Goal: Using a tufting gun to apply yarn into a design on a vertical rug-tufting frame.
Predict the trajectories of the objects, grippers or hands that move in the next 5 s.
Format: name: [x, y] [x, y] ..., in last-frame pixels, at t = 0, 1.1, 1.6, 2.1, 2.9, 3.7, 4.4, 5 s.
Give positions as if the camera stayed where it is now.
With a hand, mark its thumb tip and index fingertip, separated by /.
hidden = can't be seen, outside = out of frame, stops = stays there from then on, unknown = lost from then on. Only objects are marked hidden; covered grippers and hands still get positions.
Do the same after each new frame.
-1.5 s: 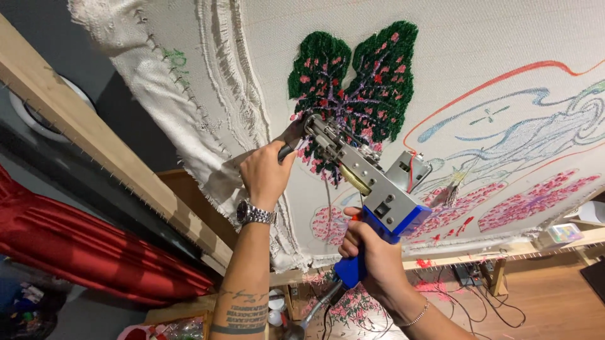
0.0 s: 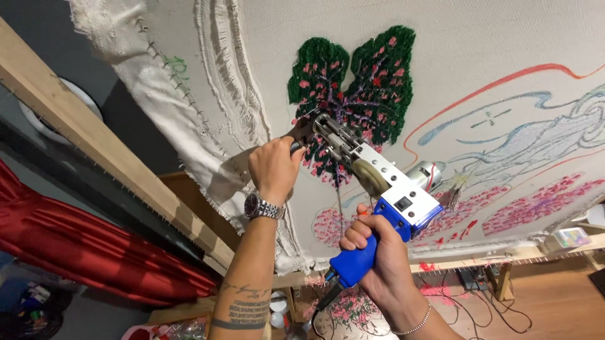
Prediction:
blue and silver tufting gun: [389, 189] [436, 207] [452, 219] [442, 212] [414, 195] [408, 189] [398, 185] [385, 184]
left hand: [303, 149]/[291, 144] [318, 126]/[315, 108] [319, 117]/[314, 116] [318, 128]/[312, 119] [306, 132]/[306, 134] [304, 133]/[305, 134] [307, 143]/[303, 151] [312, 161]/[306, 173]
right hand: [364, 218]/[361, 209] [423, 249]/[413, 235] [442, 268]/[434, 249] [438, 262]/[432, 246] [406, 240]/[398, 227] [399, 234]/[392, 221] [386, 227]/[380, 214] [364, 222]/[358, 210]

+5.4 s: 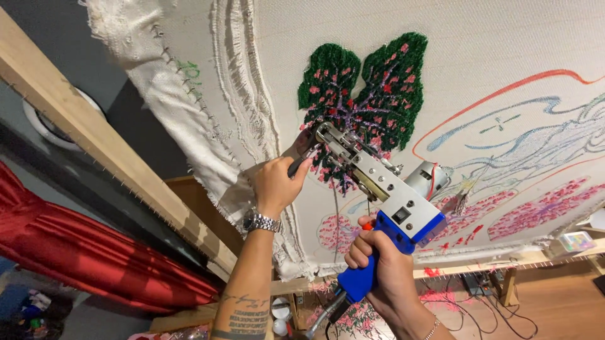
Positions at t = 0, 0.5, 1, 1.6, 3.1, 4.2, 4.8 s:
blue and silver tufting gun: [388, 192] [402, 189] [438, 200] [465, 217] [431, 203] [422, 201] [412, 197]
left hand: [310, 160]/[292, 173] [319, 159]/[303, 169] [345, 180]/[332, 188] [329, 125]/[320, 127] [362, 185]/[361, 194] [360, 182]/[360, 185] [361, 173]/[356, 179]
right hand: [366, 234]/[361, 222] [381, 232]/[372, 218] [428, 249]/[413, 230] [455, 269]/[444, 250] [444, 254]/[435, 237] [429, 255]/[421, 238] [414, 253]/[407, 233]

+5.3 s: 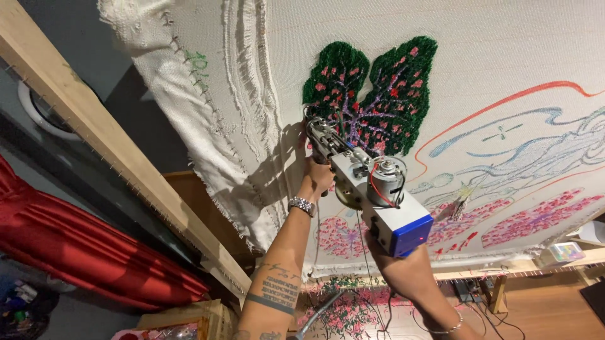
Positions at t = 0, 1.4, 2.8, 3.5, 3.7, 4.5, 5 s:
blue and silver tufting gun: [369, 194] [382, 197] [412, 193] [380, 187] [383, 188] [420, 187] [437, 193]
left hand: [328, 159]/[329, 164] [331, 155]/[325, 148] [360, 182]/[357, 182] [332, 160]/[333, 158] [334, 160]/[329, 162] [357, 167]/[359, 166] [372, 179]/[374, 176]
right hand: [369, 238]/[372, 225] [381, 242]/[381, 236] [418, 245]/[409, 228] [383, 233]/[379, 225] [383, 234]/[381, 226] [421, 239]/[416, 216] [443, 254]/[435, 226]

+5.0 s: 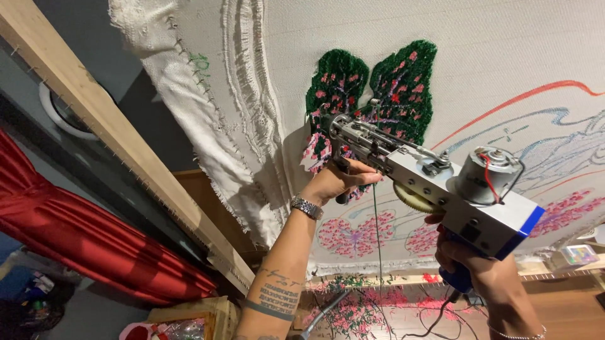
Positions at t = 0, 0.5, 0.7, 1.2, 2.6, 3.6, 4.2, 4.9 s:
blue and silver tufting gun: [439, 191] [422, 184] [416, 181] [419, 170] [453, 183] [432, 178] [383, 179] [394, 183]
left hand: [376, 177]/[378, 175] [369, 181]/[368, 180] [370, 175]/[366, 173] [362, 158]/[360, 158] [377, 173]/[381, 168] [372, 173]/[373, 171] [337, 159]/[334, 172] [346, 155]/[341, 152]
right hand: [444, 249]/[437, 223] [428, 240]/[421, 221] [425, 231]/[417, 212] [419, 214]/[410, 202] [458, 233]/[456, 219] [442, 232]/[433, 212] [421, 221]/[418, 198] [425, 222]/[420, 199]

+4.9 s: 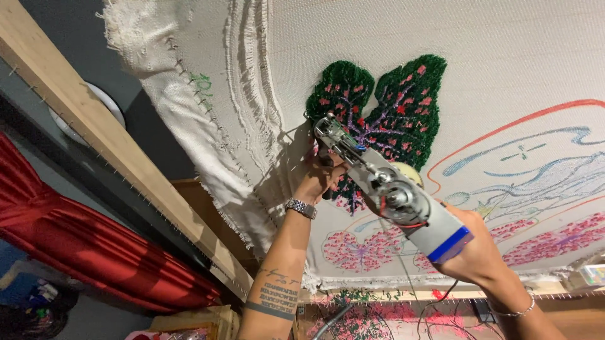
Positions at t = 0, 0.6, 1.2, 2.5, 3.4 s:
blue and silver tufting gun: [393, 198] [479, 209] [374, 216] [327, 263] [328, 272]
left hand: [347, 166]/[343, 163] [395, 197]/[404, 189] [310, 227]/[315, 231] [274, 273]/[284, 273] [275, 279]/[283, 293]
right hand: [422, 243]/[418, 219] [491, 265]/[491, 246] [470, 203]/[405, 194] [333, 155]/[337, 153] [324, 149]/[326, 147]

